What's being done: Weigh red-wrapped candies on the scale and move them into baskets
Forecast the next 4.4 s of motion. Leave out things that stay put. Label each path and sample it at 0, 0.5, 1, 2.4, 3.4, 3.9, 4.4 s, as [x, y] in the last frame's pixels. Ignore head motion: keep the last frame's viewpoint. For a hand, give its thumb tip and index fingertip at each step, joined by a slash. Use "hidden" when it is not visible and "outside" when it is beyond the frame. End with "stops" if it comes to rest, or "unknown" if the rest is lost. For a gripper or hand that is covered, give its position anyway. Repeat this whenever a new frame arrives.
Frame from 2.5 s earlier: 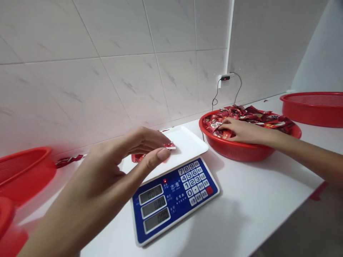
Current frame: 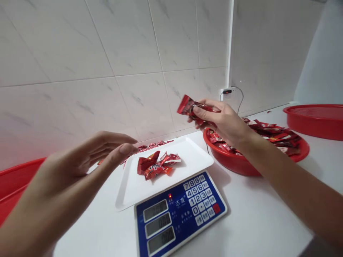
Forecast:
bunch of red candy packets: [150, 166] [152, 163] [146, 166] [134, 154] [131, 159] [135, 181] [146, 162]
dark red candy packet: [192, 109] [172, 137] [179, 126] hidden hidden hidden hidden
small orange candy: [168, 171] [168, 171] [168, 171] [162, 166] [160, 170] [154, 148] hidden
right hand: [190, 108]/[191, 111] [167, 139]/[169, 142] [176, 125]/[176, 129] [174, 160]/[169, 162] [164, 170]/[156, 170] [164, 157]/[153, 158] [161, 160]/[147, 151]

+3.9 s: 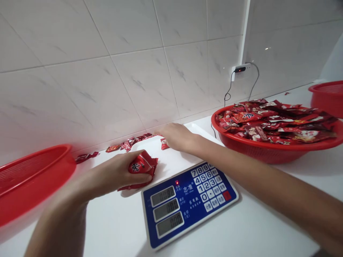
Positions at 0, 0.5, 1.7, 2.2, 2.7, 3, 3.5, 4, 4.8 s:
bunch of red candy packets: [141, 167] [150, 149] hidden outside hidden hidden hidden hidden hidden
large orange-red candy packet: hidden hidden hidden hidden [255, 90] [186, 113] [176, 125] [161, 124] [178, 151]
left hand: [149, 174]/[147, 170] [163, 152]/[153, 132] unknown
right hand: [168, 143]/[157, 144] [165, 146]/[150, 137] [176, 105]/[177, 98] [238, 135]/[227, 119] [248, 92]/[244, 87] [185, 107]/[185, 103] [172, 120]/[177, 115] [166, 113]/[169, 109] [185, 105]/[187, 101]

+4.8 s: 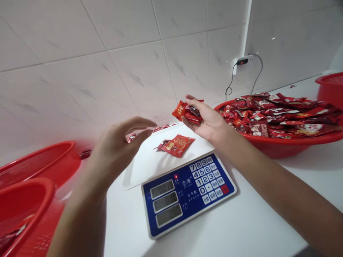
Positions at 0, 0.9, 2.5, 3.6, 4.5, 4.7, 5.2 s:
red candy packet with black lettering: [192, 114] [170, 133] [142, 157] stops
small orange candy: [180, 110] hidden [176, 123] hidden hidden hidden hidden
left hand: [157, 133]/[160, 131] [170, 137]/[176, 130] [142, 122]/[136, 114] [156, 118]/[159, 120] [153, 126]/[159, 135] unknown
right hand: [183, 100]/[186, 97] [170, 122]/[174, 124] [176, 115]/[181, 113] [239, 108]/[233, 108] [236, 117]/[229, 120] [233, 115]/[230, 116] [162, 111]/[158, 113]

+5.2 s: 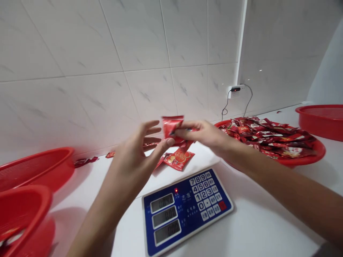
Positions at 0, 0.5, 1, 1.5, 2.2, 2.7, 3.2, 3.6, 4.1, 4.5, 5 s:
small red candy packet: [172, 126] [151, 139] [155, 153] stops
large red packet with black lettering: [185, 141] [185, 136] [181, 137] [178, 139] [166, 168] stops
small dark red candy: hidden hidden hidden hidden hidden hidden hidden hidden hidden [227, 121] [173, 150]
left hand: [170, 137]/[163, 126] [154, 144]/[152, 139] [150, 134]/[150, 134] [158, 132]/[158, 133] [160, 133]/[160, 135] [162, 134]/[163, 136] [160, 134]/[160, 136] [161, 134]/[161, 138] [164, 137]/[166, 142] [158, 134]/[160, 138] [154, 133]/[155, 135]
right hand: [172, 129]/[168, 130] [178, 136]/[175, 128] [177, 135]/[170, 127] [174, 136]/[166, 130] [163, 153]/[157, 141] [164, 148]/[158, 137] [174, 141]/[167, 134] [231, 145]/[219, 143] [240, 149]/[236, 148] [225, 127]/[222, 123] [175, 140]/[170, 132]

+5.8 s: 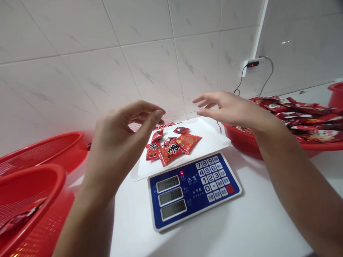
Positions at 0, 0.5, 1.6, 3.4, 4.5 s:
large red packet with black lettering: [170, 151] [170, 151] [170, 151] hidden [180, 146]
small dark red candy: [181, 131] [181, 131] [195, 110] hidden hidden
right hand: [197, 112]/[191, 104] [195, 115]/[189, 108] [201, 116]/[193, 119] [205, 117]/[202, 114] [186, 136]/[177, 129]

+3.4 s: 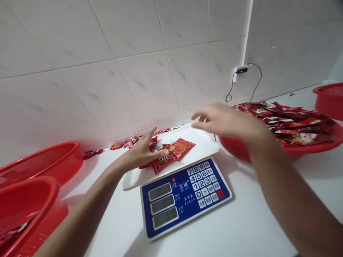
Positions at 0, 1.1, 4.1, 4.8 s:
large orange-red candy packet: [181, 148] [176, 155] hidden hidden
bunch of dark red candy packets: hidden hidden [178, 110] [147, 131]
red packet with white logo: hidden hidden [201, 130] [181, 139]
handful of red and white packets: hidden hidden [191, 113] [178, 121]
right hand: [193, 125]/[192, 122] [177, 143]/[169, 137] [172, 130]/[172, 123] [168, 123]/[175, 129]

